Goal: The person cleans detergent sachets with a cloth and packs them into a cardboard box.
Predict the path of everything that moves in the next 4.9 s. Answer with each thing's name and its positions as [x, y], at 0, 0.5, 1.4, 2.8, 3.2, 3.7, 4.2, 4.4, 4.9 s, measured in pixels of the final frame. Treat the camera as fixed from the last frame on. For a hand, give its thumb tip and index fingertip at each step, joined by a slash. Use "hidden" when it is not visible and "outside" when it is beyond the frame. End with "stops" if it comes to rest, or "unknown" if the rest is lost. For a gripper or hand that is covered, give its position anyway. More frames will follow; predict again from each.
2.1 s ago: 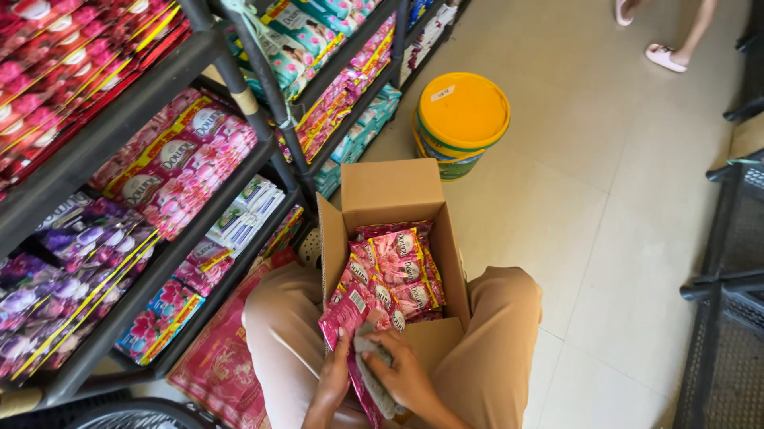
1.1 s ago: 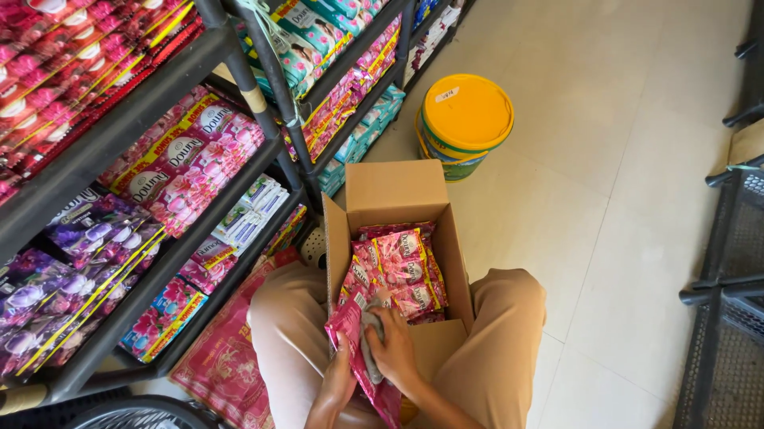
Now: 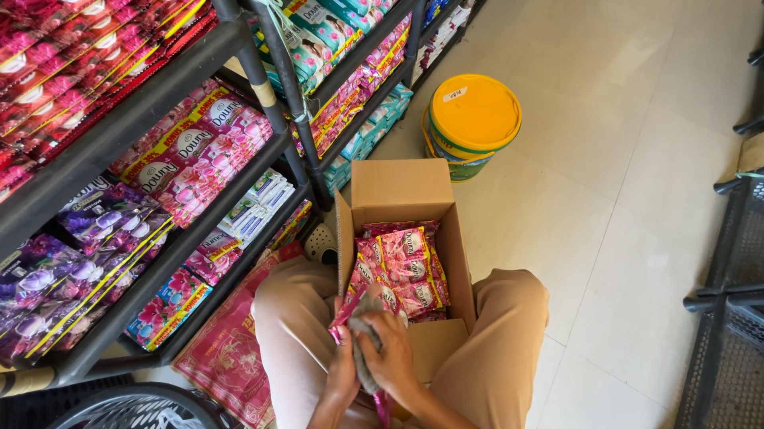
grey cleaning cloth: [363, 343] [364, 331] [367, 328] [365, 333] [364, 326] [371, 323] [385, 318] [381, 331] [381, 332]
pink Downy sachet strip: [353, 312] [360, 310] [364, 309] [368, 309] [368, 310] [367, 308] [374, 333] stops
left hand: [336, 328]/[343, 307] [342, 332]/[363, 318] [353, 326]/[354, 302] [339, 334]/[373, 326] [339, 337]/[367, 321] [343, 333]/[372, 320] [359, 332]/[378, 315] [360, 334]/[363, 314] [360, 334]/[371, 311]
right hand: [361, 335]/[361, 320] [358, 323]/[356, 309] [363, 330]/[360, 318] [359, 337]/[356, 326] [360, 325]/[358, 314] [368, 323]/[363, 309] [379, 304]/[379, 293] [375, 330]/[373, 315] [380, 327]/[379, 312]

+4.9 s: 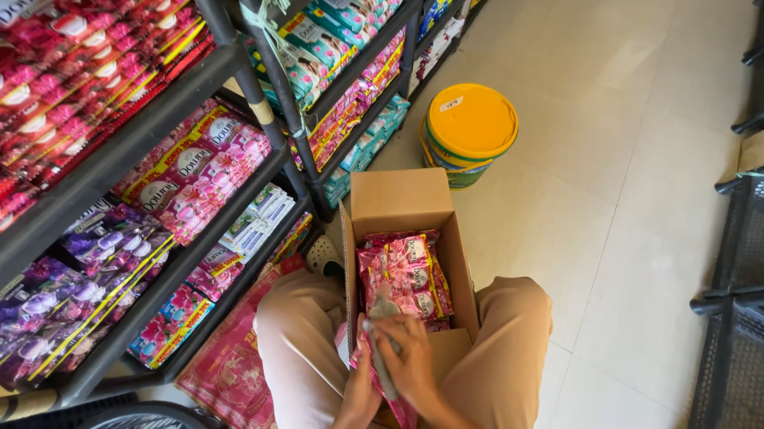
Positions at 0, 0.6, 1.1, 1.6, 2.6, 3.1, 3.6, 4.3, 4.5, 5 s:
grey cleaning cloth: [381, 342] [420, 340] [437, 364] [460, 380] outside [431, 414] [393, 352] [410, 341] [400, 364] [404, 366]
pink Downy sachet strip: [370, 346] [383, 346] [381, 334] [396, 346] [405, 329] [389, 329] [407, 307] [404, 316] [407, 308] [412, 306]
left hand: [360, 345]/[370, 321] [351, 334]/[368, 313] [345, 304]/[370, 289] [347, 306]/[358, 292] [380, 353]/[398, 351] [349, 320]/[367, 310] [375, 336]/[403, 331] [386, 347]/[412, 337] [380, 343]/[414, 340] [389, 348]/[419, 345]
right hand: [379, 337]/[378, 321] [411, 315]/[412, 304] [422, 346]/[411, 315] [438, 364]/[427, 349] [384, 418]/[386, 392] [426, 387]/[414, 375] [394, 343]/[395, 327] [409, 330]/[412, 317] [400, 353]/[401, 335] [403, 352]/[404, 336]

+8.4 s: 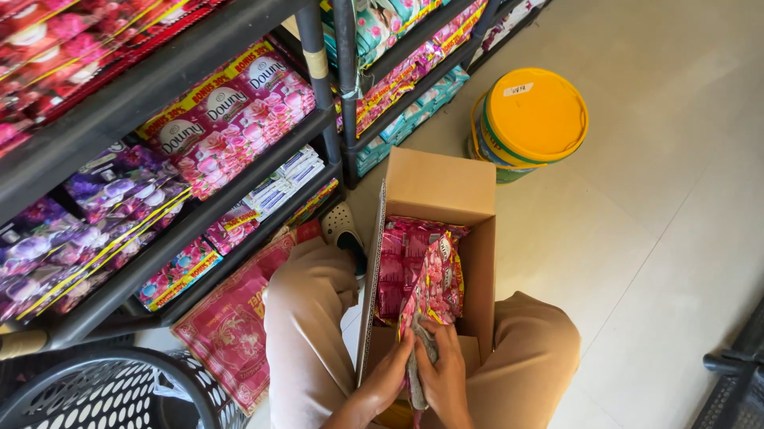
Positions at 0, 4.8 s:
left hand: [404, 334]/[421, 330] [394, 403]/[397, 361]

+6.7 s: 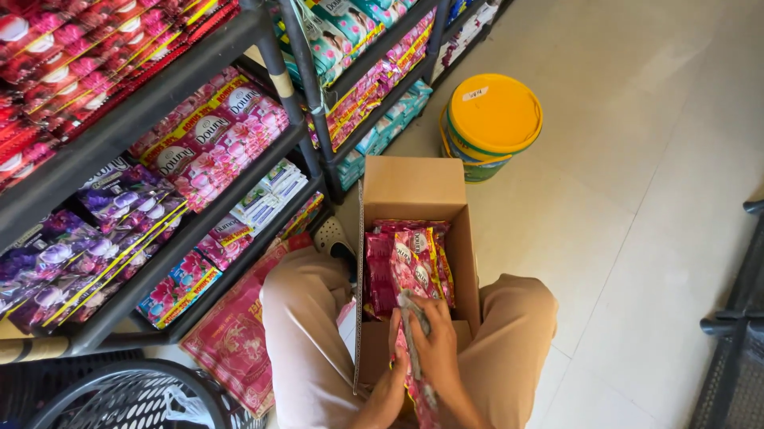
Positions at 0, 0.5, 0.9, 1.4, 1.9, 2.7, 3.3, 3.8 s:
grey cleaning cloth: [413, 331] [418, 320] [404, 343] [404, 332] [419, 319] [401, 352] [403, 364] [403, 359]
pink Downy sachet strip: [412, 304] [413, 329] [412, 300] [418, 289] [409, 339] [401, 312] [389, 311] [390, 309]
left hand: [395, 348]/[404, 334] [389, 337]/[407, 316] [378, 329]/[393, 301] [376, 331]/[414, 319] [374, 325]/[404, 304] [386, 351]/[409, 341] [365, 338]/[403, 329] [365, 336]/[405, 328]
right hand: [411, 321]/[411, 306] [418, 308]/[421, 294] [403, 334]/[403, 315] [396, 333]/[402, 312] [417, 311]/[421, 297] [400, 343]/[404, 325] [400, 361]/[401, 341] [400, 358]/[400, 337]

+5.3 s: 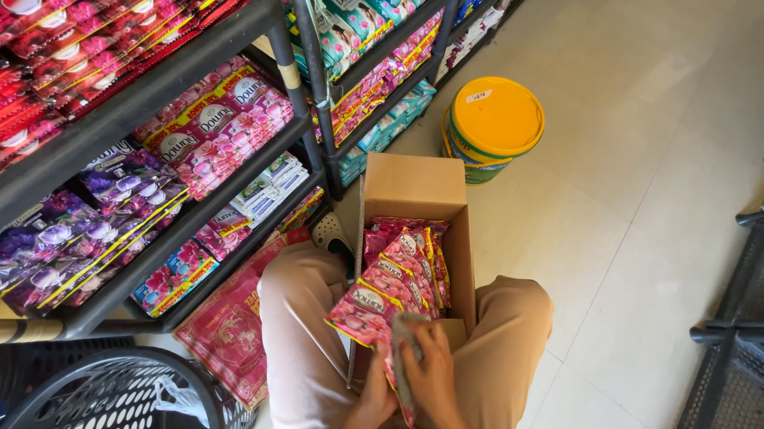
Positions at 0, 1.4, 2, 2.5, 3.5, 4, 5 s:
grey cleaning cloth: [405, 348] [420, 328] [396, 343] [407, 338] [474, 381] [443, 385] [431, 378]
pink Downy sachet strip: [382, 305] [385, 313] [379, 290] [375, 301] [397, 312] [402, 306] [404, 299]
left hand: [377, 350]/[408, 343] [360, 326]/[395, 313] [387, 349]/[406, 340] [378, 332]/[397, 321] [396, 342]/[420, 328] [393, 345]/[416, 332] [400, 303]/[388, 291]
right hand: [405, 341]/[408, 322] [422, 320]/[427, 304] [401, 341]/[404, 322] [403, 330]/[407, 312] [457, 346]/[451, 324] [443, 356]/[431, 350] [442, 356]/[444, 349]

